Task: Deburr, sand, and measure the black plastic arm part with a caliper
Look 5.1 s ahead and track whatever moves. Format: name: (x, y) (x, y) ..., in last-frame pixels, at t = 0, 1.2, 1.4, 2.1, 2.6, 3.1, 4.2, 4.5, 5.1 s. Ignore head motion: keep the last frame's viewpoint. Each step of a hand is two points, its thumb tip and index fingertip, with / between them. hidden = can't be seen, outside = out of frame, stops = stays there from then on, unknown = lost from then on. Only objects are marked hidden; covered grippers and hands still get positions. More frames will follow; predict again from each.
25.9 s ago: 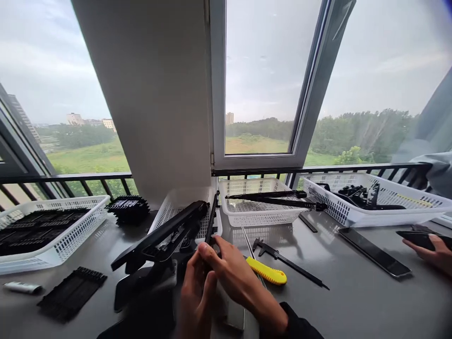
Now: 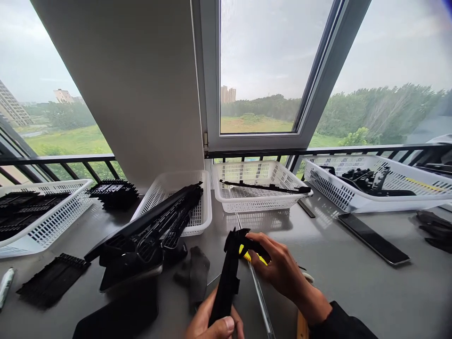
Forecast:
black plastic arm part: (227, 285) (227, 295) (231, 292) (228, 291) (228, 287) (226, 289) (219, 295) (219, 296) (220, 301)
black caliper: (253, 247) (253, 251) (256, 252) (254, 250) (254, 252) (249, 258) (245, 257) stops
left hand: (232, 317)/(242, 301) (233, 317)/(242, 295) (234, 323)/(245, 296) (232, 318)/(243, 294) (232, 317)/(240, 293) (231, 316)/(239, 289) (219, 286)/(231, 295) (223, 289)/(235, 293) (224, 288)/(239, 282)
right hand: (253, 250)/(244, 239) (251, 253)/(248, 246) (251, 255)/(249, 247) (245, 257)/(246, 245) (244, 257)/(243, 244) (245, 264)/(237, 249) (243, 261)/(231, 242) (251, 264)/(230, 241) (243, 265)/(230, 243)

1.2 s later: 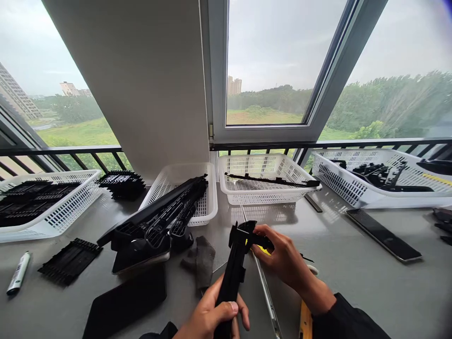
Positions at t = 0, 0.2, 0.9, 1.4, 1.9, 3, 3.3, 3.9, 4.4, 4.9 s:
black plastic arm part: (232, 281) (236, 279) (233, 278) (234, 274) (231, 275) (224, 280) (225, 282) (226, 286) (237, 287) (240, 286)
black caliper: (258, 241) (261, 242) (259, 241) (259, 242) (255, 248) (250, 247) (250, 247) (250, 250) (256, 251) (259, 247)
left hand: (238, 301)/(246, 282) (240, 307)/(249, 283) (237, 302)/(247, 281) (237, 301)/(245, 280) (236, 300)/(243, 276) (226, 273)/(236, 281) (229, 275)/(241, 279) (230, 275)/(244, 270) (240, 297)/(253, 295) (190, 252)/(176, 282)
right hand: (256, 244)/(253, 236) (257, 245)/(254, 238) (251, 247)/(251, 236) (249, 246)/(248, 234) (250, 254)/(242, 239) (248, 250)/(236, 232) (256, 253)/(236, 231) (248, 254)/(236, 233) (253, 257)/(240, 232) (257, 251)/(245, 225)

